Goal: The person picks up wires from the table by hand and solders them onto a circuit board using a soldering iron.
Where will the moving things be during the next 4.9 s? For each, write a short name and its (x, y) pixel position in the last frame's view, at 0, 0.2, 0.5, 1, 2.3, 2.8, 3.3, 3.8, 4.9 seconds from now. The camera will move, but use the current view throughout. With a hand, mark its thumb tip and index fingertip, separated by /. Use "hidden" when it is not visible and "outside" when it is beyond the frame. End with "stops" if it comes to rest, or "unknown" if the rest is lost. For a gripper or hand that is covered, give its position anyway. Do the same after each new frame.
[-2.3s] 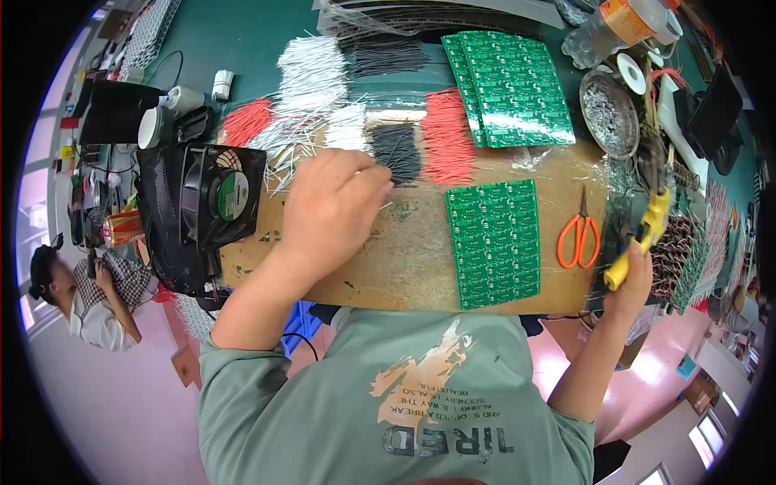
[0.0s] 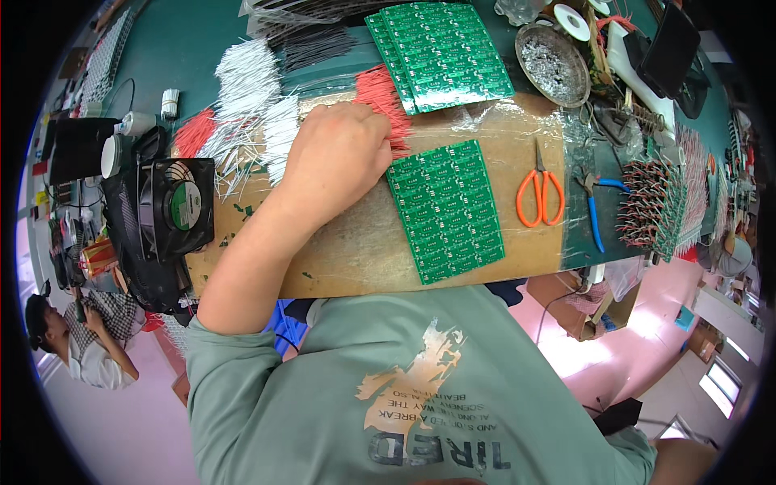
yellow soldering gun: hidden (726, 359) (608, 246) (509, 254) (505, 255) (511, 253) (514, 260) (508, 268) (515, 264)
bunch of red wires: hidden hidden (385, 139) (392, 193) (394, 188) (395, 188) (395, 187) (401, 213) (400, 204)
left hand: (379, 142)/(372, 136) (380, 139)/(377, 133) (378, 144)/(380, 134) (370, 199)/(385, 183) (371, 200)/(385, 180) (371, 199)/(385, 179) (370, 196)/(383, 178) (374, 218)/(392, 203) (374, 210)/(390, 192)

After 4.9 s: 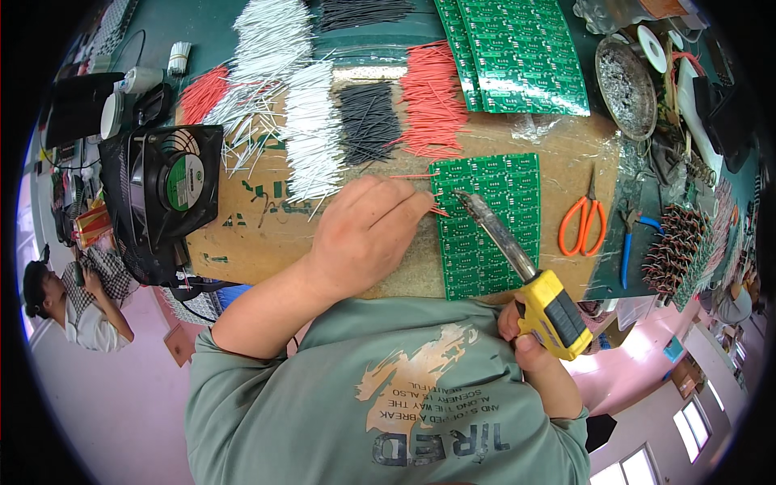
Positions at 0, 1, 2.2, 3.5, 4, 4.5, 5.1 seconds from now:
yellow soldering gun: (543, 290) (546, 302) (527, 302) (632, 273) (538, 328) (532, 318) (528, 314)
bunch of red wires: (438, 210) (445, 233) (443, 228) (444, 229) (444, 253) (440, 242) (441, 241)
left hand: (407, 210)/(430, 196) (409, 234)/(436, 221) (409, 233)/(434, 215) (415, 236)/(432, 219) (413, 259)/(435, 250) (407, 245)/(428, 237) (407, 244)/(430, 236)
right hand: (509, 339)/(510, 326) (516, 349)/(514, 328) (495, 345)/(504, 337) (587, 325)/(600, 253) (506, 363)/(515, 352) (500, 352)/(511, 347) (499, 350)/(506, 344)

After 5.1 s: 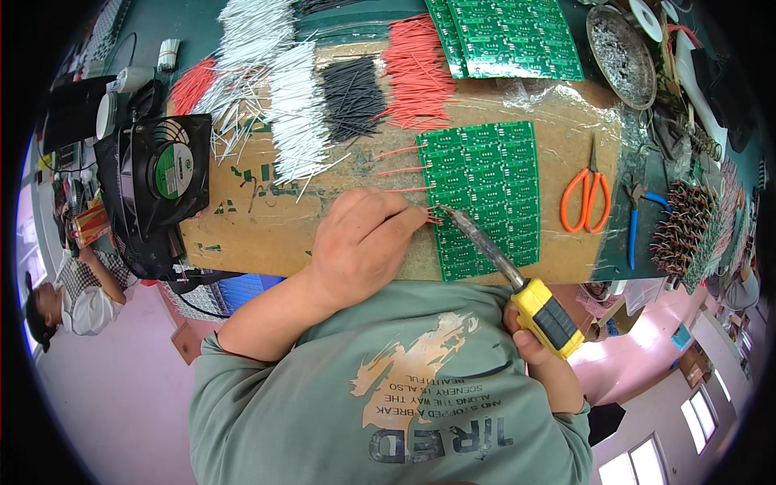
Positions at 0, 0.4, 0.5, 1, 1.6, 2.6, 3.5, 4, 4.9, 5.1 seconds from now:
yellow soldering gun: (532, 297) (538, 298) (542, 299) (542, 301) (540, 311) (535, 307) (544, 313) (536, 320) stops
bunch of red wires: (434, 218) (435, 218) (434, 219) (434, 218) (441, 236) (439, 231) (440, 230) (436, 246) stops
left hand: (400, 223)/(421, 212) (401, 223)/(422, 211) (400, 222)/(421, 210) (402, 219)/(421, 210) (408, 243)/(427, 232) (411, 237)/(428, 227) (411, 232)/(428, 226) (403, 253)/(422, 249) stops
right hand: (502, 335)/(510, 329) (505, 335)/(512, 330) (508, 335)/(514, 330) (512, 338)/(518, 332) (511, 343)/(520, 338) (507, 342)/(512, 331) (516, 348)/(520, 338) (511, 355)/(520, 346) (505, 354)/(510, 329) (510, 354)/(512, 331)

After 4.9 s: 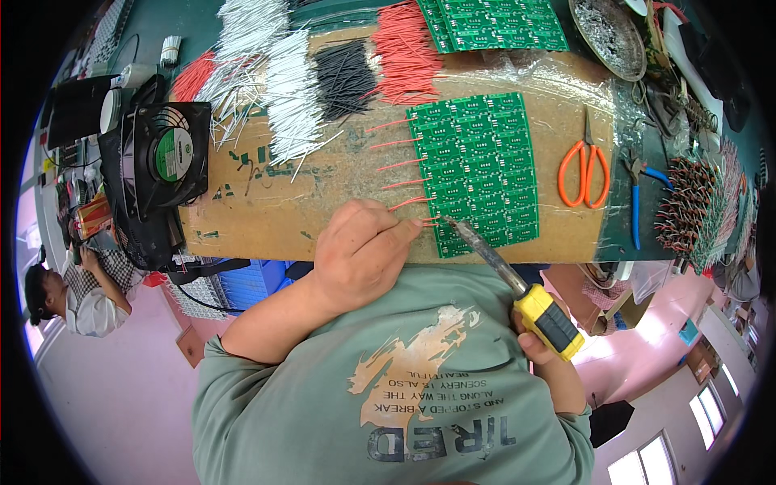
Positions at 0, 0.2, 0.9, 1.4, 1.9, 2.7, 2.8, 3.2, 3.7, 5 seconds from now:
yellow soldering gun: (533, 303) (540, 305) (530, 304) (536, 305) (538, 306) (681, 145) (684, 152) (652, 233) (549, 287) (544, 310)
bunch of red wires: (429, 222) (430, 222) (429, 222) (429, 222) (430, 222) (428, 222) (429, 221) (425, 229) (442, 260) (437, 236)
left hand: (399, 231)/(417, 222) (399, 231)/(417, 222) (401, 229)/(417, 221) (400, 230)/(417, 221) (400, 230)/(417, 220) (401, 229)/(419, 221) (400, 229)/(418, 221) (400, 231)/(415, 225) (418, 265)/(437, 256) (408, 248)/(431, 237)
right hand: (509, 341)/(514, 315) (514, 341)/(516, 317) (508, 343)/(517, 315) (510, 341)/(513, 317) (511, 339)/(520, 322) (658, 175)/(658, 152) (656, 177)/(657, 151) (620, 280)/(610, 216) (508, 337)/(518, 319) (506, 349)/(510, 324)

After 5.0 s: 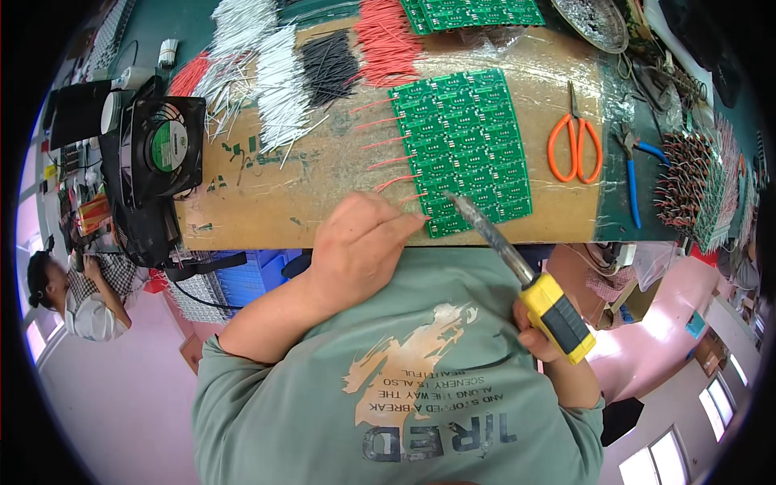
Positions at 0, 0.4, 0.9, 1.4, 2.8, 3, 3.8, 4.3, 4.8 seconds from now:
yellow soldering gun: (544, 295) (536, 301) (532, 298) (530, 298) (546, 309) (540, 312) (531, 309) (540, 309) (548, 301)
bunch of red wires: (427, 217) (427, 216) (428, 217) (427, 217) (429, 232) (431, 236) (431, 234) (430, 234) (389, 160)
left hand: (398, 232)/(420, 218) (401, 227)/(420, 218) (404, 227)/(420, 221) (404, 227)/(420, 221) (405, 238)/(418, 233) (409, 244)/(421, 239) (410, 240)/(423, 235) (409, 240)/(423, 236) (390, 229)/(401, 226)
right hand: (507, 337)/(510, 311) (507, 341)/(510, 309) (502, 339)/(510, 308) (501, 338)/(513, 308) (515, 342)/(521, 324) (509, 347)/(514, 322) (504, 344)/(512, 319) (510, 343)/(514, 320) (516, 337)/(524, 323)

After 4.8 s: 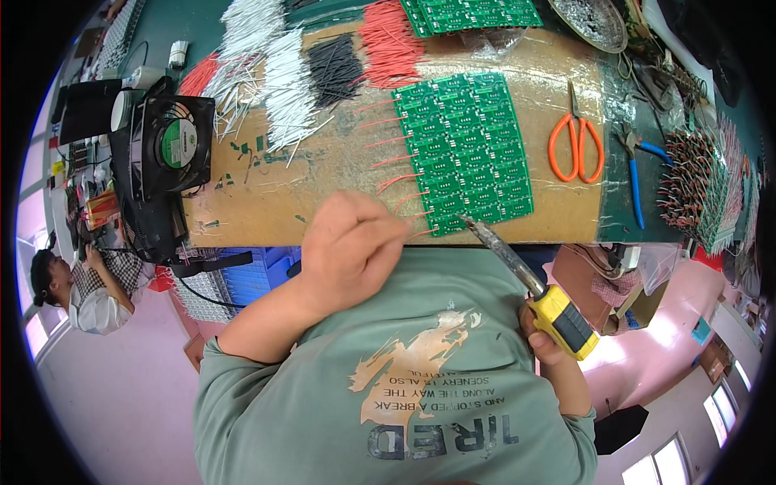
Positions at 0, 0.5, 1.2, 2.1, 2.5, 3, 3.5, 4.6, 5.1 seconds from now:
yellow soldering gun: (552, 303) (603, 267) (631, 196) (628, 189) (629, 188) (630, 188) (550, 193) (536, 211) (532, 205)
bunch of black wires: hidden hidden hidden (332, 49) (334, 53) (333, 53) (396, 110) stops
left hand: (393, 228)/(403, 224) (392, 189)/(395, 182) (380, 83)/(378, 76) (319, 56)/(319, 51) (317, 58)/(315, 56) (318, 63)/(317, 56) (375, 119)/(387, 102) (370, 128)/(386, 106) (371, 126)/(385, 105)
right hand: (519, 339)/(527, 325) (564, 311)/(562, 252) (607, 245)/(590, 193) (603, 239)/(586, 189) unknown

